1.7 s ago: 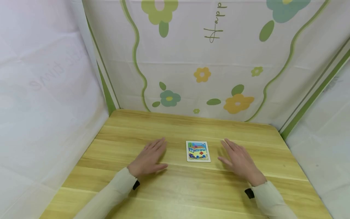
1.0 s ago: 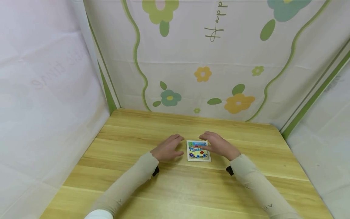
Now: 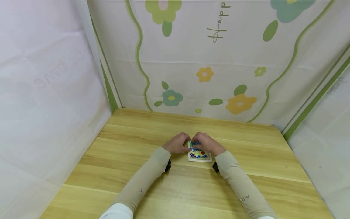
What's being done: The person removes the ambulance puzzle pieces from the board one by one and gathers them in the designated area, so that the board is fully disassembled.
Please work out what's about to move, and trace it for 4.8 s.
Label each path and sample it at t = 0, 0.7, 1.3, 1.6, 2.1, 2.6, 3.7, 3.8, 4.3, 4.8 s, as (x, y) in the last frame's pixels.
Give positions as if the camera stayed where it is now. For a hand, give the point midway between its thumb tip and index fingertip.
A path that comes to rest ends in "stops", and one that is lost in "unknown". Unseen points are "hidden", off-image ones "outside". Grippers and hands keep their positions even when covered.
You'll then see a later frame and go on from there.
green tree puzzle piece: (192, 145) (194, 145) (193, 144) (192, 144) (192, 145) (194, 144) (220, 147) stops
right hand: (192, 146) (194, 145) (194, 146) (195, 146) (193, 144) (196, 142) (223, 146) (222, 146) (222, 146) (212, 142)

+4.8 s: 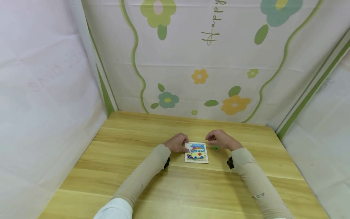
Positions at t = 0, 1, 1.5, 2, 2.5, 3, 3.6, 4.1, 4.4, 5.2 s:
blue puzzle piece with red siren: (196, 147) (196, 146) (196, 146) (195, 145) (195, 145) (195, 145) (194, 145) (199, 144) (209, 144) (226, 147)
right hand: (208, 143) (198, 148) (198, 148) (198, 147) (198, 146) (197, 146) (197, 144) (202, 143) (212, 143) (230, 147)

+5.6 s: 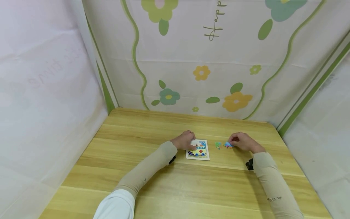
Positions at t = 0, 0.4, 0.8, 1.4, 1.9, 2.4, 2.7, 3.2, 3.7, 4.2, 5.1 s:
blue sky corner puzzle piece: (202, 144) (202, 144) (202, 144) (202, 144) (203, 145) (203, 145) (202, 144) (203, 143) (204, 144) (214, 143) (243, 147)
right hand: (231, 144) (230, 144) (218, 142) (205, 144) (204, 145) (204, 146) (205, 146) (204, 144) (205, 142) (215, 142) (245, 145)

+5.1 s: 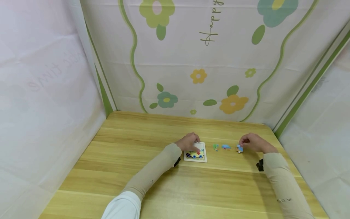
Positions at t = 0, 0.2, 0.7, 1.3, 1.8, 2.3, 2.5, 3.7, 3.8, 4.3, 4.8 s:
ambulance windshield puzzle piece: hidden hidden hidden (189, 151) (189, 151) (189, 150) (189, 150) (189, 150) (189, 150) (192, 148) (208, 150)
left hand: (200, 148) (200, 148) (200, 148) (198, 145) (190, 147) (189, 152) stops
right hand: (242, 147) (239, 147) (236, 146) (228, 144) (203, 145) (192, 151) (192, 152) (192, 151) (191, 150) (194, 147) (211, 149)

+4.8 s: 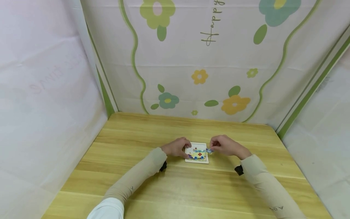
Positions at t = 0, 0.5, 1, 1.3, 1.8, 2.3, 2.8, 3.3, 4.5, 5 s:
ambulance windshield puzzle piece: (209, 151) (221, 155) stops
yellow ambulance side window puzzle piece: (196, 153) (196, 153) (196, 153) (196, 153) (196, 153) (196, 153) (197, 152) (197, 151) (216, 154) (231, 155)
right hand: (212, 150) (225, 154) (225, 156) (224, 155) (221, 155) (203, 150) (199, 151) (199, 151) (218, 150) (235, 152)

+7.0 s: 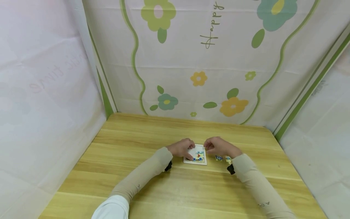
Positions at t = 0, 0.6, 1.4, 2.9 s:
ambulance rear puzzle piece with red cross: (201, 155) (200, 154) (200, 153) (225, 152)
left hand: (195, 155) (201, 156) stops
right hand: (206, 151) (201, 155) (202, 155) (228, 152)

